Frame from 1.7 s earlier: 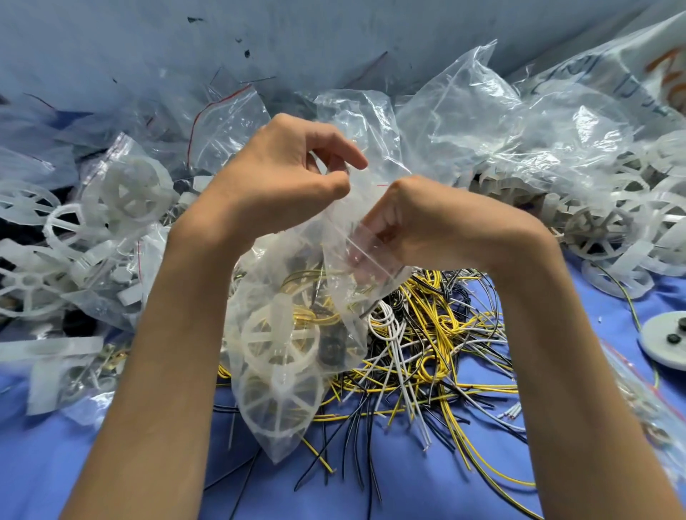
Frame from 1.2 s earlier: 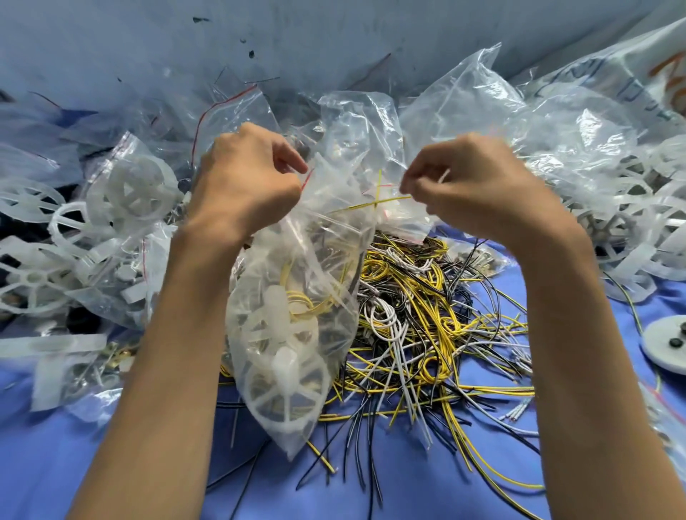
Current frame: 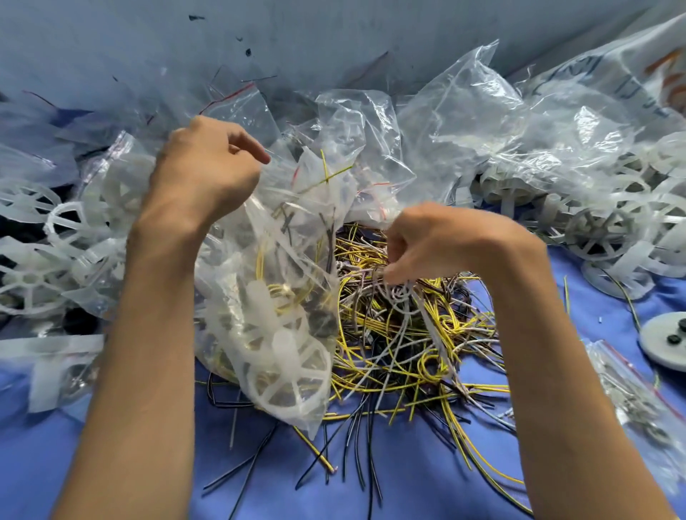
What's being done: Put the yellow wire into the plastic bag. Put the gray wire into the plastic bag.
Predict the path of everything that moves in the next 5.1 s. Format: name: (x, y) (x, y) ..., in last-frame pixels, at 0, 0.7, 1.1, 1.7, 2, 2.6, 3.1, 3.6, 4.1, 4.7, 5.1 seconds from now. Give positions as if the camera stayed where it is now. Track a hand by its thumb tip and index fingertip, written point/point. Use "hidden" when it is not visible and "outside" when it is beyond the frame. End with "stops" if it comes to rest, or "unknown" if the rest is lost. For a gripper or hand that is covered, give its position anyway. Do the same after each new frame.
large clear plastic bag with white wheels: (273, 300) (296, 306) (302, 309) (305, 314) (312, 323) (308, 312) (301, 312) (309, 318) stops
yellow wire: (277, 284) (289, 288) (290, 290) (292, 296) (305, 301) (294, 297) (290, 291) (308, 292) (311, 293) stops
gray wire: (405, 297) (414, 236) (453, 171) (416, 197) (423, 172) (443, 140) (442, 136) (392, 203) (372, 228) (359, 263) (358, 266)
left hand: (239, 158)/(277, 161) (300, 113)/(278, 108) (342, 169)/(371, 146) (390, 184)/(402, 160) (408, 200)/(396, 200) (367, 162)/(351, 147) (324, 193)/(333, 179) (351, 202)/(379, 181) (352, 196)/(389, 176) (357, 191)/(397, 173) (357, 190)/(391, 175)
right hand: (383, 273)/(396, 273) (393, 237)/(392, 235) (434, 183)/(426, 170) (401, 180)/(384, 158) (407, 179)/(398, 146) (447, 113)/(448, 104) (450, 112)/(451, 130) (400, 180)/(378, 200) (385, 234)/(360, 205) (384, 258)/(337, 231) (368, 230)/(371, 250)

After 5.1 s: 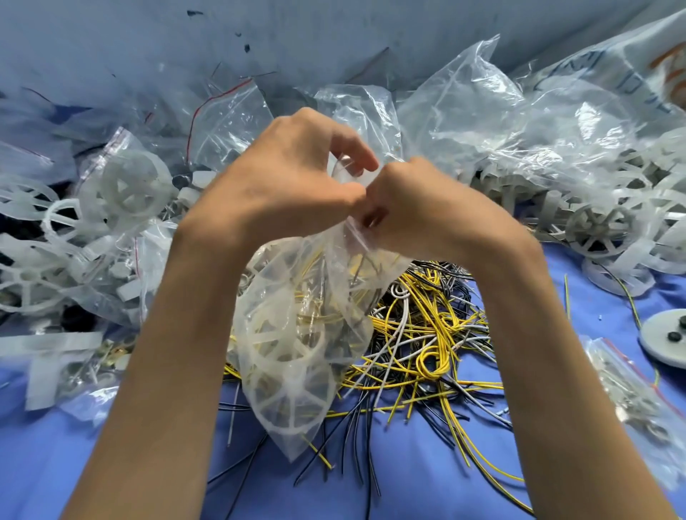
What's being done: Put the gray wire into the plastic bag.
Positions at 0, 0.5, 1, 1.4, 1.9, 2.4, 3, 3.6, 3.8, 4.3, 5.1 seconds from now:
large clear plastic bag with white wheels: (308, 316) (304, 314) (312, 316) (309, 320) (311, 327) (317, 328) (335, 325) (341, 324) (341, 330) stops
yellow wire: (313, 292) (309, 289) (311, 292) (315, 299) (308, 313) (319, 301) (336, 301) (340, 305) (345, 313) stops
gray wire: (356, 263) (358, 260) (357, 257) (350, 284) (349, 292) (348, 300) (358, 303) (362, 302) (362, 308) stops
clear red-striped zip bag with white part: hidden hidden hidden hidden hidden hidden (304, 180) (282, 188) (272, 178) (270, 167) (265, 144)
left hand: (355, 185)/(390, 171) (346, 183)/(384, 164) (375, 191)/(406, 184) (370, 186)/(407, 179) (368, 185)/(417, 175) (393, 186)/(406, 183) (310, 224)/(312, 212) (288, 224)/(293, 213) (277, 212)/(280, 201) (266, 204)/(272, 185) (271, 177)/(262, 167)
right hand: (366, 226)/(369, 246) (396, 241)/(383, 207) (385, 212)/(378, 206) (348, 261)/(337, 261) (350, 274)/(332, 251) (375, 251)/(382, 265) (420, 142)/(397, 232) (380, 241)/(412, 247) (395, 254)/(393, 268) (400, 266)/(384, 263) (395, 261)/(384, 257)

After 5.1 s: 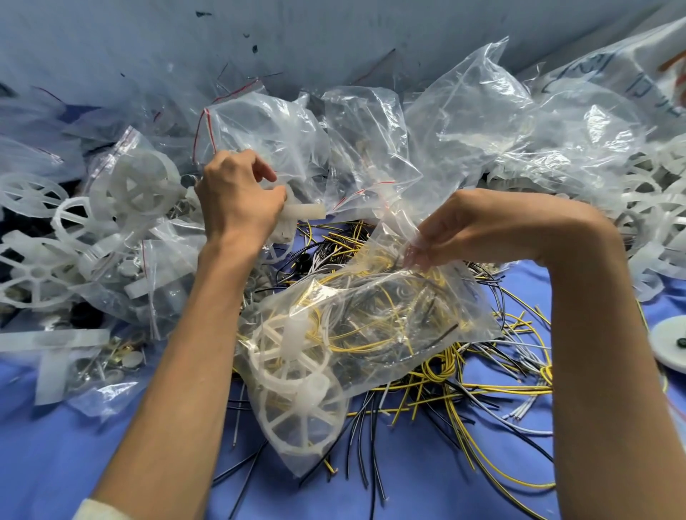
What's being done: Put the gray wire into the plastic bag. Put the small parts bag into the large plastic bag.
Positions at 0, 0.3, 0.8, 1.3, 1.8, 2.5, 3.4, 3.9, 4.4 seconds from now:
small zip bag of metal parts: hidden hidden hidden (280, 278) (281, 259) (333, 255) (349, 175) (363, 203) (407, 170)
clear red-striped zip bag with white part: (273, 145) (274, 132) (292, 177) stops
left hand: (279, 178)/(269, 167) (311, 184)/(296, 170) (292, 263)/(315, 250) (299, 262)/(312, 259) (302, 220)/(304, 224) (377, 216)/(364, 239) (337, 115)/(329, 93) (368, 98)/(365, 98) (418, 212)/(410, 178)
right hand: (402, 263)/(391, 259) (402, 263)/(391, 260) (401, 261)/(393, 260) (402, 245)/(399, 260) (402, 244)/(404, 259) (409, 204)/(402, 225) (396, 157)/(389, 122) (381, 170)/(383, 177) (461, 119)/(473, 112)

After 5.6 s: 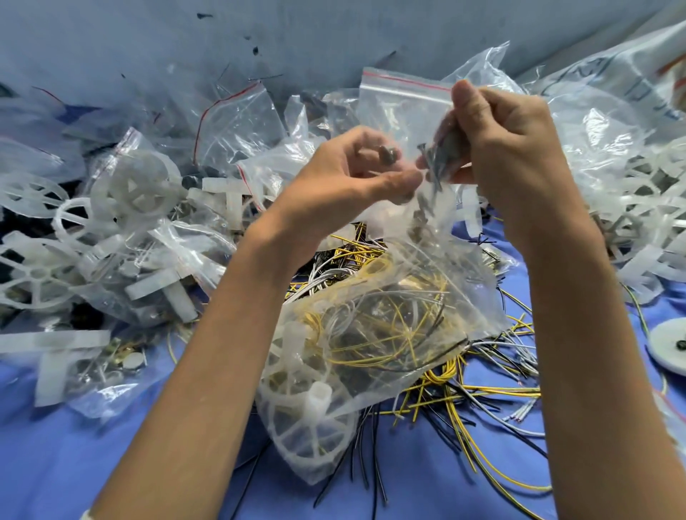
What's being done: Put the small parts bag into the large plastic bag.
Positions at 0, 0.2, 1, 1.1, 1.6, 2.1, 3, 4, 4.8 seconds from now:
large clear plastic bag with white wheels: (364, 343) (364, 343) (369, 342) (368, 342) (360, 322) (335, 318) (328, 317) (334, 329) (352, 346)
yellow wire: (367, 327) (367, 327) (369, 328) (368, 328) (348, 320) (318, 321) (295, 328) (321, 345) (307, 349)
small zip bag of metal parts: (413, 161) (415, 155) (466, 135) (471, 135) (479, 114) (383, 201) (344, 253) (348, 286) (350, 313)
left hand: (417, 181)/(402, 163) (406, 173)/(396, 165) (433, 209)/(422, 228) (446, 218)/(443, 232) (399, 156)/(399, 182) (372, 113)/(373, 147) (358, 98)/(362, 132) (343, 220)/(314, 246) (337, 195)/(295, 227)
right hand: (453, 80)/(439, 142) (467, 73)/(454, 120) (445, 135)/(453, 153) (458, 134)/(470, 145) (430, 191)/(457, 142) (370, 249)/(349, 253) (367, 264)/(333, 251) (410, 253)/(413, 257) (423, 219)/(433, 241)

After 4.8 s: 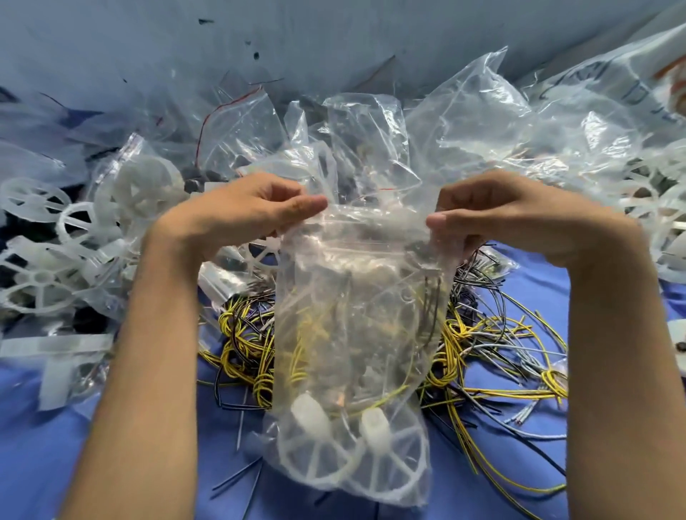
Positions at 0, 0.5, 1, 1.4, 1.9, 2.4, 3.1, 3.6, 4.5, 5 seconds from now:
large clear plastic bag with white wheels: (354, 348) (352, 331) (350, 331) (354, 332) (352, 336) (355, 339) stops
yellow wire: (309, 352) (306, 336) (303, 337) (304, 337) (301, 339) stops
small zip bag of metal parts: (352, 316) (343, 298) (340, 299) (343, 302) (346, 301) (353, 302) stops
left hand: (338, 199)/(297, 230) (297, 206)/(301, 191) (292, 204)/(282, 189) (291, 206)/(273, 187) (310, 214)/(307, 223) (326, 214)/(322, 223) (339, 220)/(337, 220) (341, 220)/(340, 217) (363, 219)/(364, 213) (365, 219)/(365, 219)
right hand: (423, 222)/(434, 244) (435, 213)/(436, 229) (427, 213)/(424, 234) (440, 217)/(443, 235) (422, 223)/(423, 234) (410, 224)/(410, 233) (402, 227)/(402, 235) (395, 225)/(399, 232) (389, 227)/(387, 228) (386, 222)/(379, 224)

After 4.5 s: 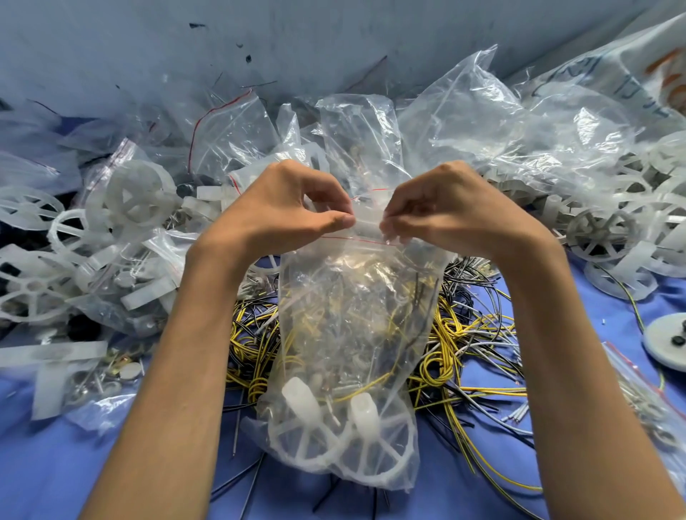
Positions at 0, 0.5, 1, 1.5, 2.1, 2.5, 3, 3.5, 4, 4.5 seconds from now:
left hand: (355, 220)/(356, 214) (357, 220)/(357, 221) (354, 224)/(362, 220) (358, 221)/(361, 220) (340, 226)/(359, 224) (343, 233)/(353, 228) (329, 232)/(346, 226) (318, 234)/(338, 228) (304, 236)/(316, 224) (301, 237)/(314, 225)
right hand: (381, 227)/(380, 228) (378, 222)/(371, 225) (369, 223)/(367, 226) (366, 218)/(363, 221) (375, 226)/(367, 224) (376, 231)/(368, 227) (392, 229)/(374, 231) (395, 237)/(385, 238) (405, 237)/(398, 233) (406, 235)/(400, 233)

